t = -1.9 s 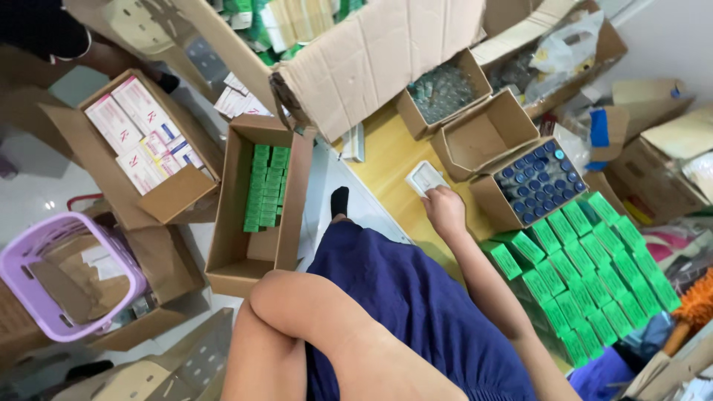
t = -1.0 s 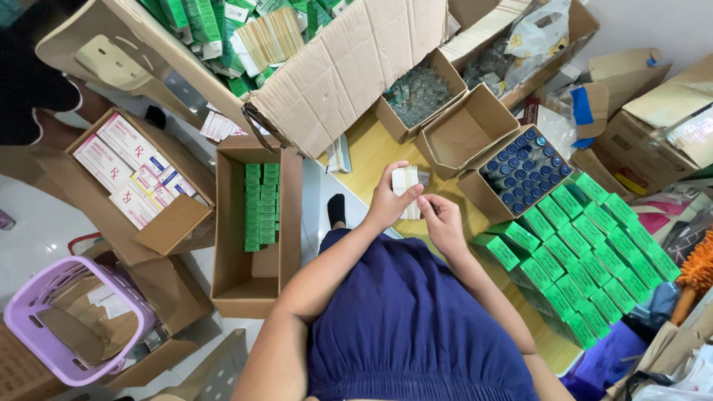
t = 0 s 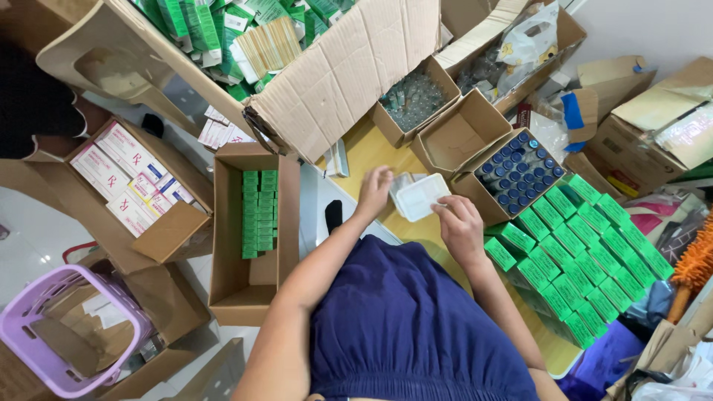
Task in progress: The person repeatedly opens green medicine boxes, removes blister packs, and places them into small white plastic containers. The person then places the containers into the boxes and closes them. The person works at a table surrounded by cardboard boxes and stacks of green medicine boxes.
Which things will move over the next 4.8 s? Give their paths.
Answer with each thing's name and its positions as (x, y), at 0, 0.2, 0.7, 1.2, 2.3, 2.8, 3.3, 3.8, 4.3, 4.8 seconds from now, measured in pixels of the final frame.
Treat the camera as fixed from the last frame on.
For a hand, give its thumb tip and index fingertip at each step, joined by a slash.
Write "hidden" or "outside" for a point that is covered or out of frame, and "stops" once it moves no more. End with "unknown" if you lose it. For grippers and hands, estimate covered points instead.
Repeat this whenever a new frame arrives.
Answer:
white plastic tray: (422, 197) (401, 209) (333, 168) (232, 101) (341, 175) (373, 201) (392, 207) (357, 204) (356, 196) (363, 196)
clear glass ampoule: hidden hidden hidden hidden (412, 125) (404, 195) (400, 220) (364, 202) (363, 195) (370, 195)
folded white leaflet: (415, 180) (415, 180) (415, 180) (415, 180) (415, 180) (415, 180) (415, 180) (415, 180) (413, 175) (425, 203)
left hand: (390, 171)/(392, 166) (385, 183)/(409, 191) (304, 154)/(331, 146) (192, 89)/(236, 81) (323, 168)/(337, 157) (350, 193)/(369, 183) (367, 197)/(387, 187) (370, 211)/(360, 190) (365, 205)/(355, 183) (369, 202)/(362, 183)
right hand: (440, 213)/(433, 207) (426, 215)/(414, 209) (372, 141)/(362, 130) (409, 102)/(404, 98) (431, 115)/(431, 113) (421, 168)/(415, 166) (416, 195)/(403, 189) (414, 179)/(411, 165) (409, 177)/(411, 175) (432, 207)/(431, 196)

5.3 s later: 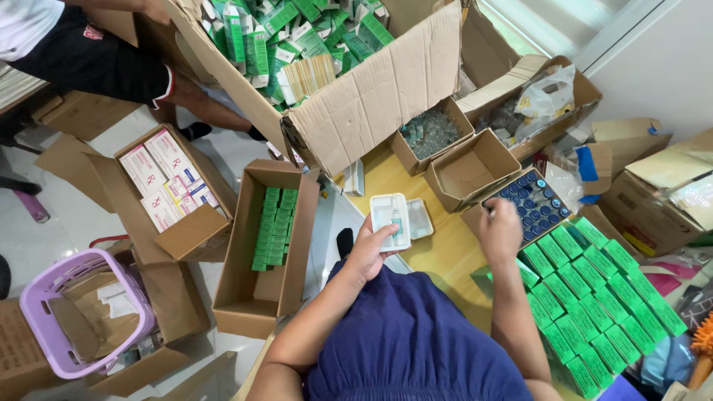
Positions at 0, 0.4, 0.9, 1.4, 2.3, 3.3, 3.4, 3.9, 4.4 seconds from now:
white plastic tray: (390, 222) (390, 222) (415, 230) (406, 229) (390, 196) (369, 205) (369, 206) (385, 209) (385, 193)
clear glass ampoule: (397, 223) (397, 224) (420, 238) (412, 230) (396, 197) (376, 206) (376, 207) (391, 210) (391, 186)
blue-capped glass vial: hidden (497, 202) (434, 225) (397, 232) (383, 198) (363, 208) (364, 209) (379, 212) (375, 192)
folded white leaflet: (486, 207) (471, 215) (447, 227) (433, 219) (411, 225) (430, 223) (431, 227) (430, 211) (383, 209)
left hand: (395, 224)/(393, 207) (387, 217)/(392, 206) (392, 216)/(417, 213) (408, 240)/(406, 211) (393, 199)/(392, 187) (371, 208)/(367, 196) (372, 210)/(368, 197) (386, 211)/(384, 198) (388, 194)/(393, 185)
right hand: (483, 212)/(489, 206) (492, 203)/(504, 195) (427, 230)/(434, 221) (434, 217)/(426, 200) (411, 207)/(412, 197) (430, 232)/(434, 221) (431, 233)/(436, 220) (424, 214)/(436, 207) (392, 201)/(403, 181)

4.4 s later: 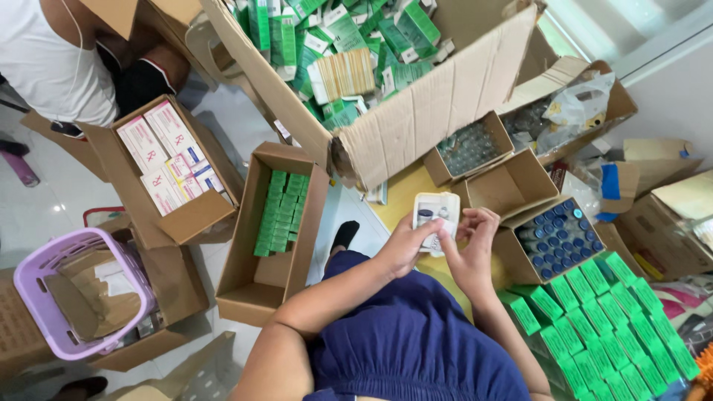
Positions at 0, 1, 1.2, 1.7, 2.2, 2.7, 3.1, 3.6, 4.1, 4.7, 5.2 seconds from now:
white plastic tray: (436, 221) (444, 162) (445, 165) (458, 171) (518, 249) (544, 282) (531, 284) (508, 284) (493, 279) (494, 294) hidden
blue-capped glass vial: (424, 218) (434, 160) (435, 164) (448, 168) (503, 241) (529, 275) (526, 273) (499, 274) hidden hidden hidden
folded white leaflet: (432, 238) (439, 174) (439, 178) (447, 184) (496, 261) (525, 297) (510, 293) (490, 292) (485, 285) hidden hidden
green medicine box: hidden outside outside outside (450, 270) (465, 306) (469, 301) (470, 296) (467, 293) (477, 308) (491, 298)
left hand: (438, 222)/(443, 210) outside outside outside (454, 294)/(460, 236) (460, 333)/(487, 315) (461, 328)/(487, 322) (464, 320)/(487, 318) (465, 315)/(488, 309) (471, 326)/(481, 284) (480, 320)/(489, 274)
right hand: (444, 233)/(460, 213) (442, 172)/(451, 159) (443, 176)/(452, 164) (453, 184)/(461, 164) (504, 265)/(507, 233) (534, 297)/(543, 265) (517, 291)/(531, 267) (492, 293)/(508, 276) (486, 296)/(505, 273) (489, 305)/(501, 281) (480, 311)/(490, 288)

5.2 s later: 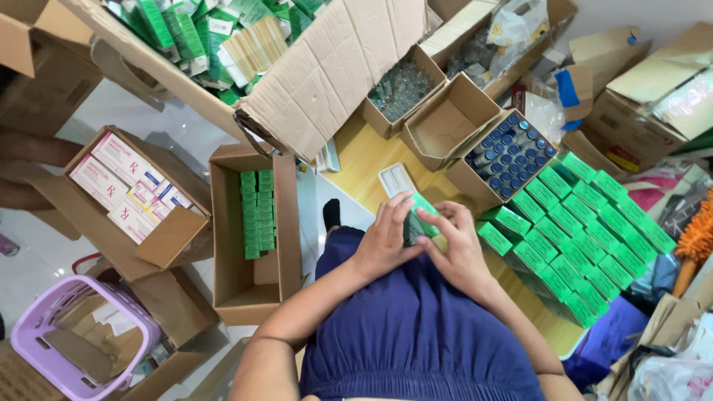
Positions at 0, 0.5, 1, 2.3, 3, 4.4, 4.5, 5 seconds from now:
green medicine box: (422, 221) (471, 202) (469, 199) (480, 212) stops
green medicine box: hidden hidden hidden hidden outside (391, 193) (396, 185) (406, 215)
left hand: (429, 247)/(417, 200) (436, 239)/(438, 198) (425, 227)/(423, 190) (215, 16)/(211, 7) outside (409, 198)/(374, 150) (412, 207)/(375, 154) (407, 232)/(404, 192)
right hand: (423, 238)/(425, 213) (473, 212)/(478, 200) (451, 209)/(463, 186) (330, 131)/(332, 116) (297, 110)/(296, 93) (408, 228)/(424, 186) (419, 217)/(438, 181) (423, 219)/(436, 189)

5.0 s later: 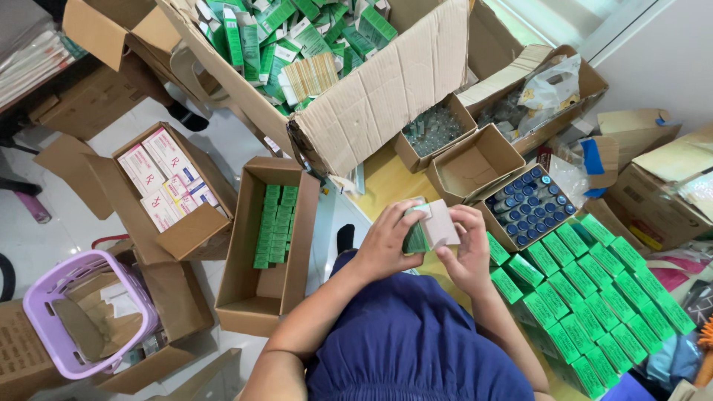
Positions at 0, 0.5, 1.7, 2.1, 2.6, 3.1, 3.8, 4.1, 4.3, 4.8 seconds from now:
stack of white plastic trays: (414, 205) (414, 205) hidden (418, 217) (429, 219) (425, 221) (422, 207) stops
green medicine box: (427, 228) (434, 234) (407, 203) (392, 203) (391, 191) stops
white plastic tray: hidden hidden hidden hidden hidden (445, 222) (426, 220) (419, 228) (424, 246) (409, 217)
left hand: (420, 251)/(424, 211) (426, 257)/(424, 205) (416, 219)/(403, 192) (406, 219)/(376, 187) (432, 244)/(424, 198) (432, 238)/(422, 204) (421, 204)/(430, 202) (416, 209)/(433, 206) (419, 218)/(431, 209) (393, 195)/(418, 193)
right hand: (438, 241)/(454, 214) (447, 237)/(459, 227) (421, 244)/(427, 230) (422, 240)/(421, 233) (440, 222)/(440, 222) (470, 218)/(467, 218) (442, 241)/(444, 236) (459, 225)/(460, 213) (443, 230)/(444, 215) (434, 227)/(434, 229)

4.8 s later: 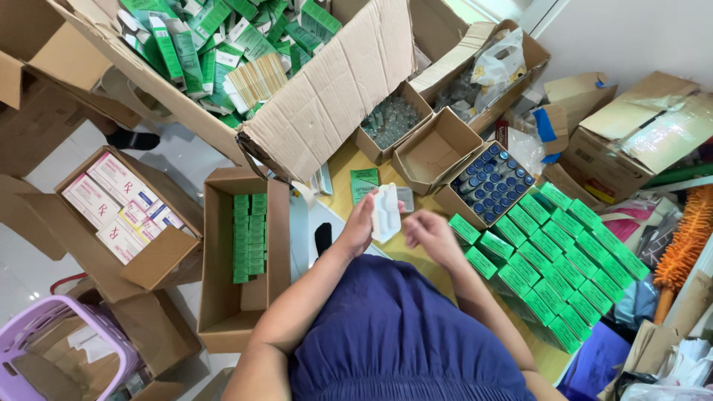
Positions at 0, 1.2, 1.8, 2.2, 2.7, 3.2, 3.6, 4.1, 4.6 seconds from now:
white plastic tray: (385, 213) (392, 198) (366, 195) (362, 190) (331, 187) (339, 185) (376, 179) (384, 189) (311, 181)
blue-capped glass vial: hidden (390, 189) (361, 184) (345, 186) (324, 195) (333, 192) (369, 187) (376, 194) (305, 186)
clear glass ampoule: hidden hidden hidden hidden hidden (384, 141) (406, 155) (388, 190) (322, 179)
left hand: (365, 193)/(390, 187) (374, 169)/(404, 175) (354, 166)/(378, 175) (348, 162)/(372, 171) (313, 162)/(343, 167) (319, 160)/(349, 161) (351, 152)/(387, 160) (393, 192)/(389, 168) (324, 182)/(311, 156)
right hand: (411, 218)/(412, 220) (396, 194)/(391, 181) (359, 189)/(353, 175) (354, 179)/(354, 164) (367, 130)/(363, 127) (391, 130)/(391, 126) (430, 143)/(426, 139) (395, 175)/(390, 164) (329, 146)/(318, 124)

